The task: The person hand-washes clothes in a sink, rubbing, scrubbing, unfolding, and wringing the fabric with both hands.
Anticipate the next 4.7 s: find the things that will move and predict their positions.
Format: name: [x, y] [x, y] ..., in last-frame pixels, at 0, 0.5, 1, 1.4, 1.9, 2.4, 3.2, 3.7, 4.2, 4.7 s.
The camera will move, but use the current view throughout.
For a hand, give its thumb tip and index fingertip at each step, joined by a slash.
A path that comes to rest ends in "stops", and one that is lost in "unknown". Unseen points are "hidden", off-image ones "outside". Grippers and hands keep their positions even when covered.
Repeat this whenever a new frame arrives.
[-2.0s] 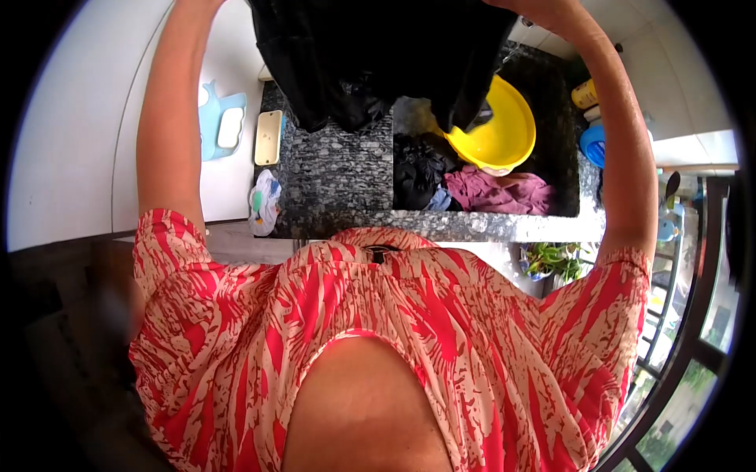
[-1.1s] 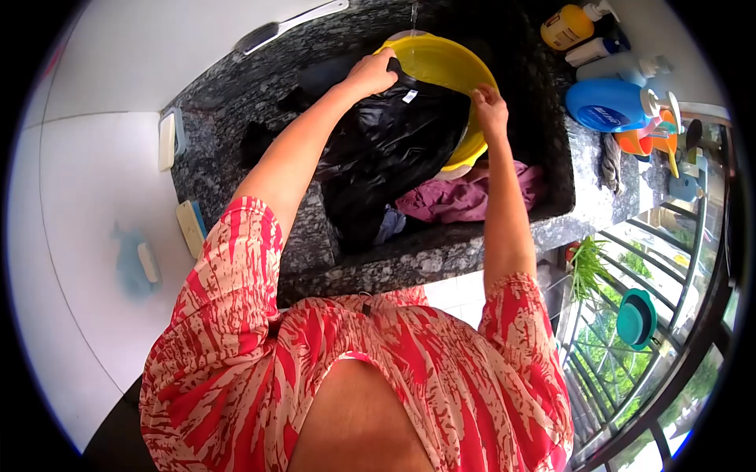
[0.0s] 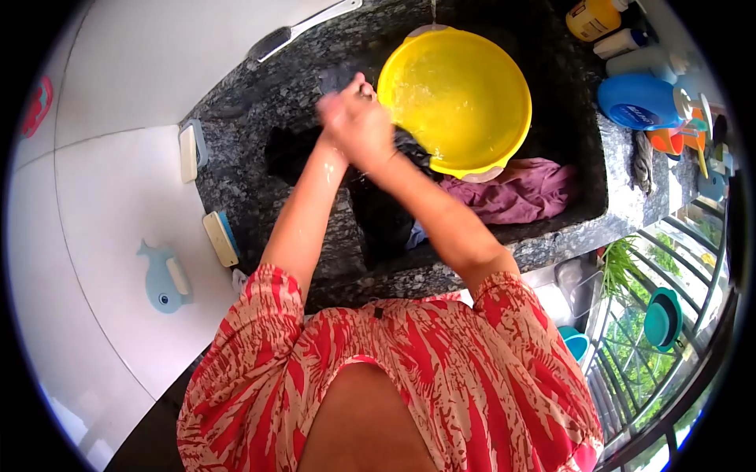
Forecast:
black garment: [369, 171] [405, 146] [407, 147] [415, 159] [400, 152] [339, 176] [301, 166] [318, 167] stops
left hand: [360, 78]/[371, 85] [425, 53]/[418, 40] [417, 73]/[415, 72] [432, 78]/[432, 84] [395, 113]/[392, 103] [311, 160]/[334, 152] [314, 214]/[311, 212] [351, 196]/[307, 179] [334, 184]/[300, 169] [334, 194]/[301, 178]
right hand: [341, 91]/[353, 99] [513, 92]/[504, 101] [458, 90]/[454, 97] [445, 70]/[450, 79] [429, 99]/[436, 98] [315, 220]/[317, 206] [332, 117]/[328, 125] [288, 138]/[288, 114] [283, 122]/[293, 108] [283, 126]/[285, 109]

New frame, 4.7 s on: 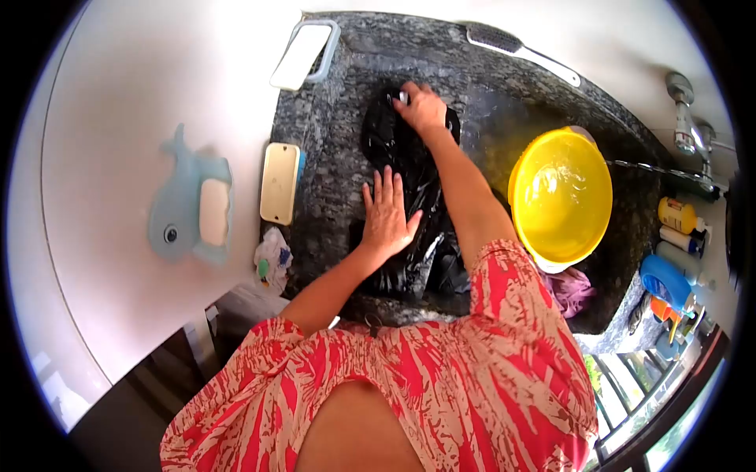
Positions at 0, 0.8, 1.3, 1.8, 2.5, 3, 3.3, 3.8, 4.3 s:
black garment: [411, 171] [435, 144] [409, 168] [410, 173] [399, 153] [405, 149] [398, 160] [396, 184] [402, 177]
left hand: [418, 212]/[395, 175] [384, 195]/[378, 169] [362, 205]/[375, 202] [398, 205]/[389, 176] [404, 234]/[411, 195] [414, 174]/[374, 135] [415, 193]/[361, 156] [413, 207]/[376, 170] [414, 204]/[378, 169]
right hand: [396, 106]/[407, 91] [588, 36]/[596, 40] [536, 79]/[537, 70] [502, 152]/[488, 155] [518, 120]/[522, 112] [489, 167]/[475, 172] [375, 105]/[384, 79] [393, 159]/[396, 140] [393, 143]/[395, 124]

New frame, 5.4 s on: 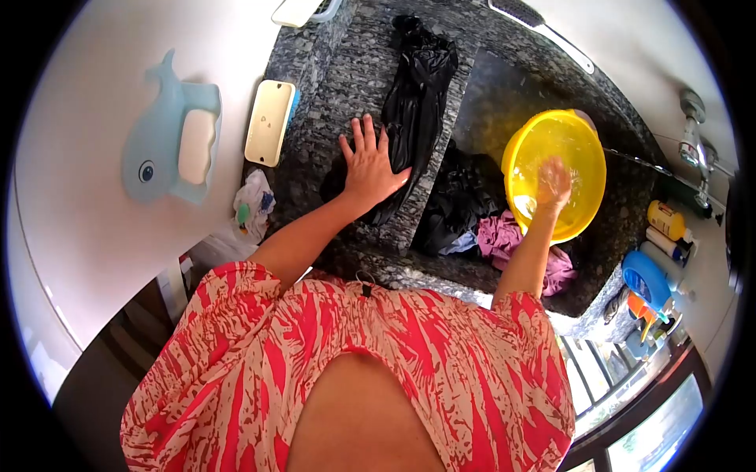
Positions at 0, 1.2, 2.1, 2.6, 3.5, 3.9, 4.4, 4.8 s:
black garment: hidden [382, 163] [396, 124] [384, 165] [399, 112] [403, 103] [409, 97] [401, 133]
right hand: [570, 170]/[555, 160] [393, 136]/[398, 122] [437, 77]/[438, 62] [400, 124]/[407, 125] [423, 72]/[426, 73] [424, 71]/[427, 75] [419, 71]/[421, 74] [410, 102]/[410, 110]

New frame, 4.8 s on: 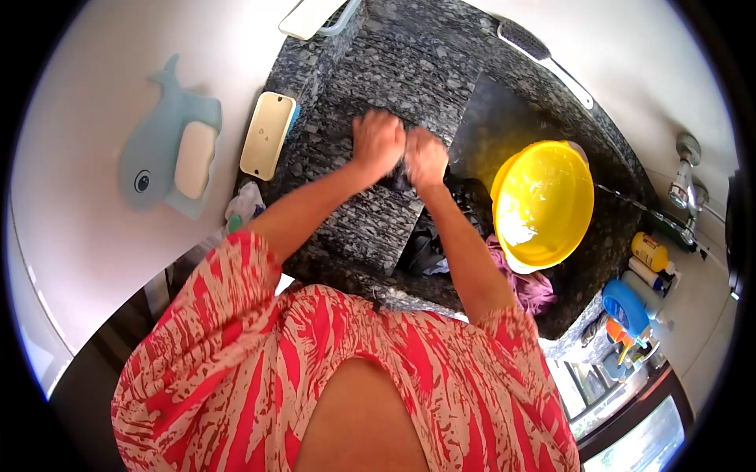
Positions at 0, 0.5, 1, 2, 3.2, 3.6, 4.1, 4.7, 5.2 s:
black garment: [399, 165] [395, 179] [388, 201] [399, 182] [511, 241] [548, 230] [485, 182] [479, 182] [470, 170]
left hand: [400, 128]/[394, 130] [396, 145]/[391, 145] [388, 195]/[380, 184] [391, 157]/[388, 155] [343, 121]/[359, 127] [383, 139]/[412, 131] [373, 173]/[371, 173] [448, 158]/[434, 144] [447, 185]/[432, 189]
right hand: [410, 136]/[409, 142] [403, 152]/[408, 156] [394, 198]/[412, 181] [409, 157]/[414, 153] [638, 277]/[635, 266] [658, 245]/[654, 241] [530, 196]/[547, 180] [513, 189]/[521, 178] [524, 199]/[524, 190]

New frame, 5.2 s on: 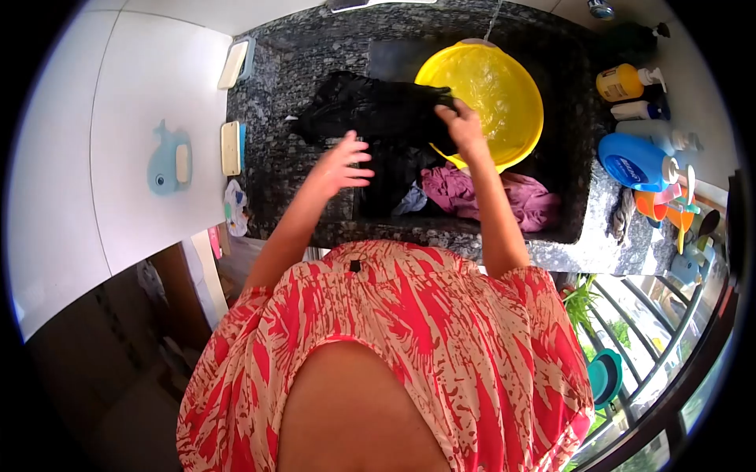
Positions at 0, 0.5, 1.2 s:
black garment: [372, 110] [314, 114] [316, 137]
left hand: [347, 129]/[356, 141] [271, 81]/[297, 82] [279, 107]/[288, 104]
right hand: [437, 109]/[445, 104] [394, 113]/[377, 123] [328, 134]/[336, 124]

